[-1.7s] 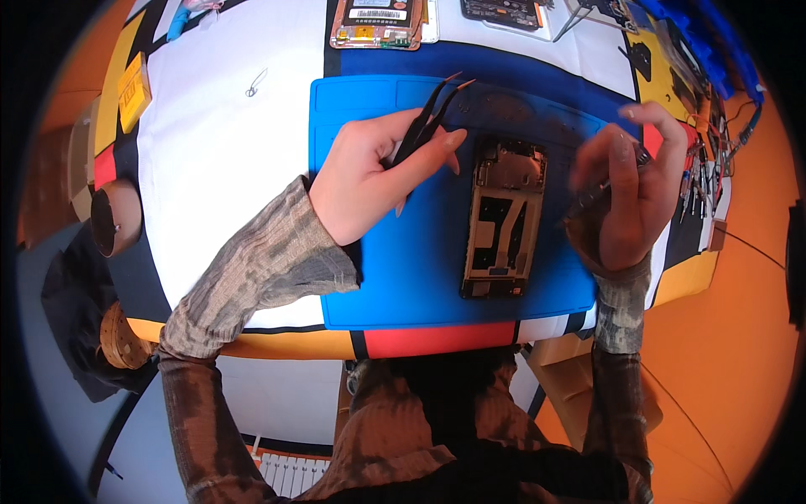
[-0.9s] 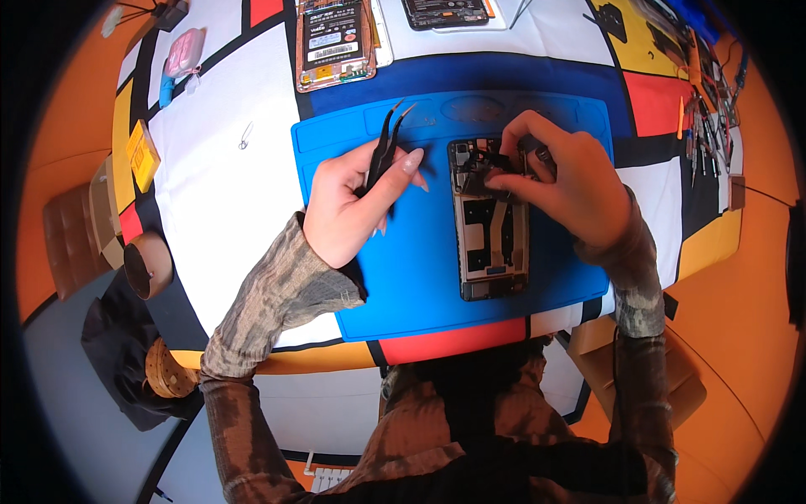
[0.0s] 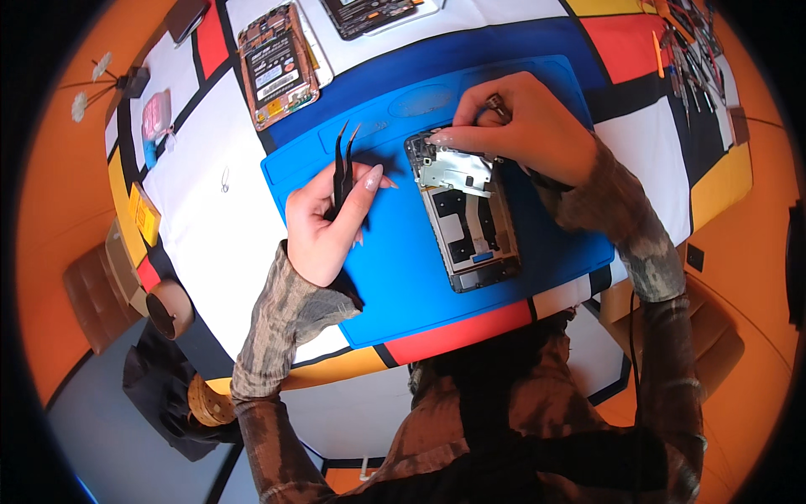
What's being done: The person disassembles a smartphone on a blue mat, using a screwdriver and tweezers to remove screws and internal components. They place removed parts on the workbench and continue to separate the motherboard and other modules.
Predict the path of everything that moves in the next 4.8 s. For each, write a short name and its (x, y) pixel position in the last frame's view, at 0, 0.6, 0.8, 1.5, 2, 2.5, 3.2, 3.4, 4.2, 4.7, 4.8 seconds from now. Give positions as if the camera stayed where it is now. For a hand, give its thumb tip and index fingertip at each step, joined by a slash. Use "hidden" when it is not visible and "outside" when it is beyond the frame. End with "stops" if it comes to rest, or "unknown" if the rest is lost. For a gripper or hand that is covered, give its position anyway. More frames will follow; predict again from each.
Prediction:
silver precision screwdriver: (500, 111) (549, 79) (578, 71) (484, 144) (517, 104) (536, 6) (542, 14) (533, 20) stops
metal motherboard cover plate: (453, 166) (481, 89) (512, 13) outside stops
left hand: (375, 177)/(381, 181) (366, 178)/(373, 181) (367, 178)/(374, 182) (379, 182)/(386, 162) (378, 187)/(389, 172) (378, 188)/(388, 176) (377, 184)/(386, 173) stops
right hand: (445, 148)/(462, 145) (495, 63)/(494, 64) (543, 11)/(535, 25) (471, 128)/(439, 83) (545, 71)/(506, 46) (553, 4)/outside (575, 5)/outside (567, 5)/outside stops

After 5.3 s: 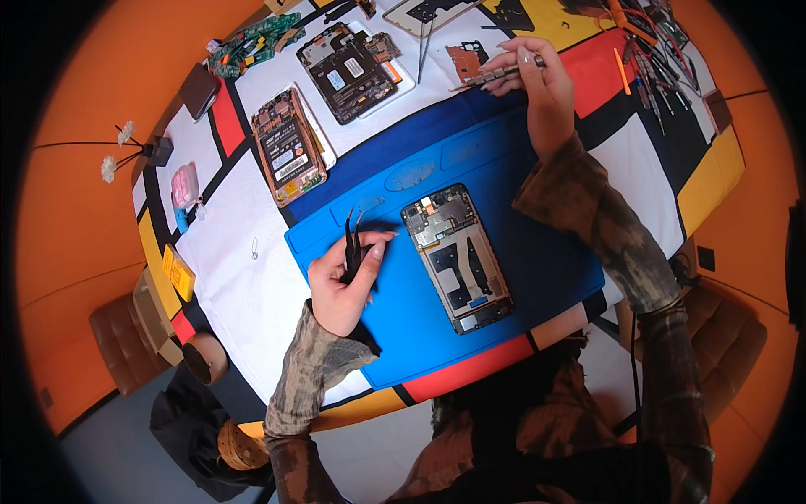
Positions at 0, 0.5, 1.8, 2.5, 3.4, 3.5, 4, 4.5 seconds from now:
black curved tweezers: (351, 248) (360, 247) (371, 240) (375, 238) (377, 238) (376, 239) (376, 238) (369, 243)
silver precision screwdriver: (499, 74) (485, 94) hidden (527, 111) (481, 42) (479, 44) (497, 44) (538, 109)
right hand: (528, 49)/(509, 43) (467, 97)/(458, 79) (470, 95)/(460, 88) (497, 113)/(493, 105) (456, 45)/(453, 41) (455, 47)/(454, 42) (472, 50)/(471, 44) (499, 117)/(500, 101)

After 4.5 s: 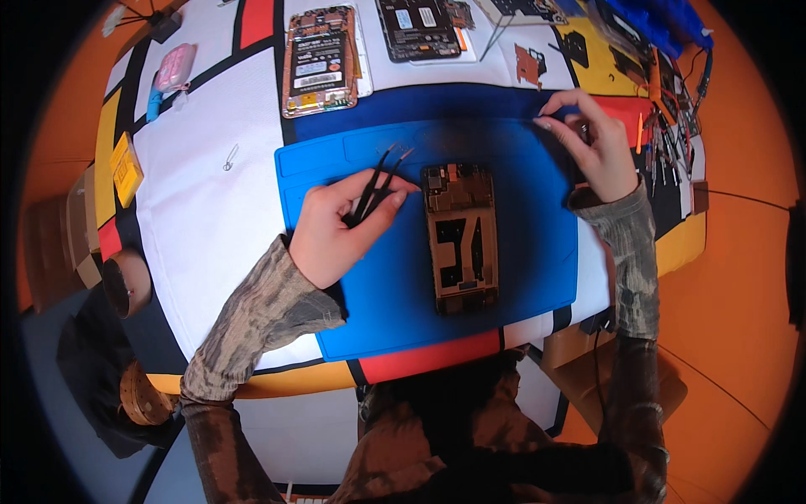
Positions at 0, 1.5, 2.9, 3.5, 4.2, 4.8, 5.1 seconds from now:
silver precision screwdriver: (583, 131) (546, 209) stops
right hand: (547, 122)/(553, 110) (549, 204)/(548, 198) (533, 210)/(570, 216) (526, 217)/(570, 232) (536, 206)/(576, 218) (533, 207)/(574, 227) (533, 210)/(576, 212)

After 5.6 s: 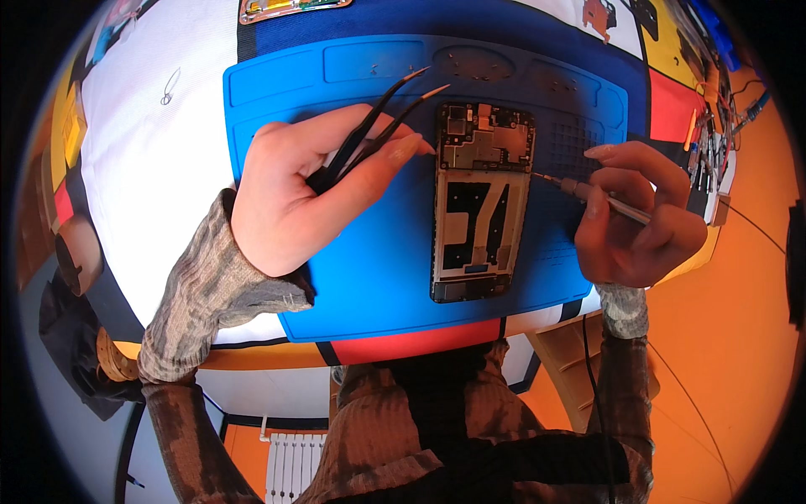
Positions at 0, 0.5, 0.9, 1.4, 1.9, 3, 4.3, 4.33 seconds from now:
black curved tweezers: (368, 136) (369, 137) (368, 137) (368, 137) (367, 137) (359, 133) (481, 165) (476, 164)
silver precision screwdriver: (598, 198) (599, 197) (603, 199) (600, 197) (619, 187) (647, 122) (616, 131) (616, 132)
left hand: (394, 160)/(409, 148) (394, 157)/(409, 146) (394, 160)/(408, 148) (393, 160)/(408, 148) (389, 159)/(403, 148) (385, 155)/(399, 151) (459, 174)/(481, 144) (455, 174)/(476, 144)
right hand: (585, 192)/(647, 215) (590, 191)/(648, 216) (602, 192)/(658, 219) (598, 193)/(652, 210) (625, 171)/(674, 207) (635, 101)/(675, 128) (615, 105)/(643, 112) (617, 102)/(643, 110)

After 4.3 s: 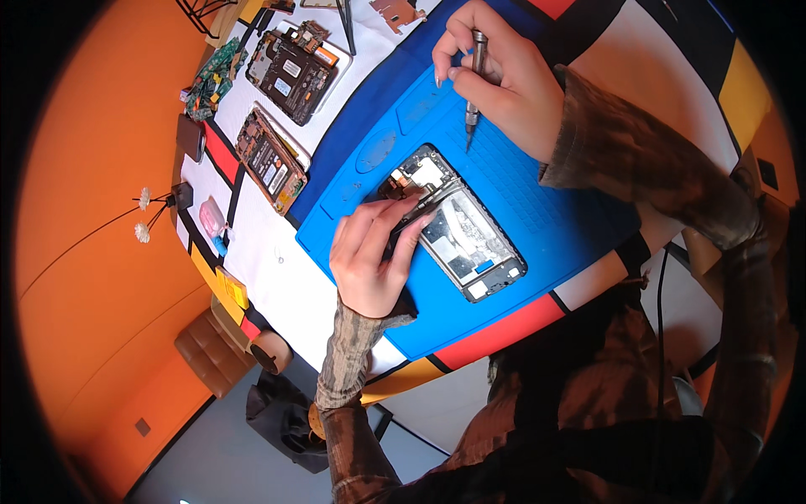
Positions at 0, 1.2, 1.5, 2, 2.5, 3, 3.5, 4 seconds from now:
black curved tweezers: (418, 209) (417, 212) (388, 181) (370, 168) (452, 251) stops
silver precision screwdriver: (475, 88) (473, 92) (478, 84) (473, 74) (441, 112) (439, 131) stops
left hand: (422, 219)/(413, 196) (417, 220)/(412, 206) (389, 186)/(378, 176) (382, 173)/(365, 160) (455, 231)/(450, 195) (443, 222)/(440, 185) (454, 222)/(440, 184) (445, 219)/(436, 179)
right hand: (452, 68)/(462, 48) (450, 75)/(457, 54) (454, 63)/(463, 42) (460, 61)/(452, 33) (427, 107)/(408, 71) (434, 107)/(419, 86) (435, 130)/(441, 125) (420, 143)/(478, 141)

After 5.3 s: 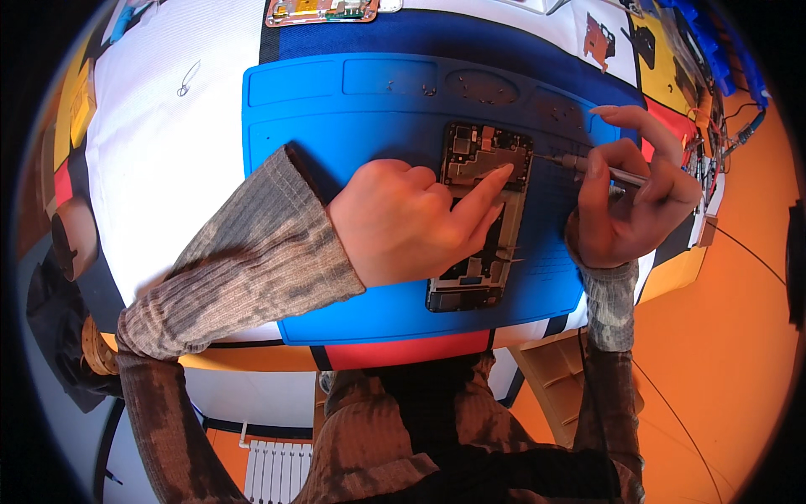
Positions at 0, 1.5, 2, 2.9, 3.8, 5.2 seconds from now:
black curved tweezers: (479, 256) (479, 256) (479, 256) (479, 256) (494, 155) (517, 104)
silver precision screwdriver: (601, 170) (608, 157) (604, 140) (604, 139) (597, 138) (595, 138)
left hand: (475, 209)/(513, 170) (474, 191)/(508, 179) (502, 145)/(508, 138) (486, 188)/(504, 159) (467, 149)/(500, 135) (486, 113)/(511, 94)
right hand: (588, 155)/(643, 178) (604, 150)/(644, 151) (600, 126)/(630, 126) (608, 122)/(632, 124) (600, 119)/(621, 120) (590, 123)/(618, 125)

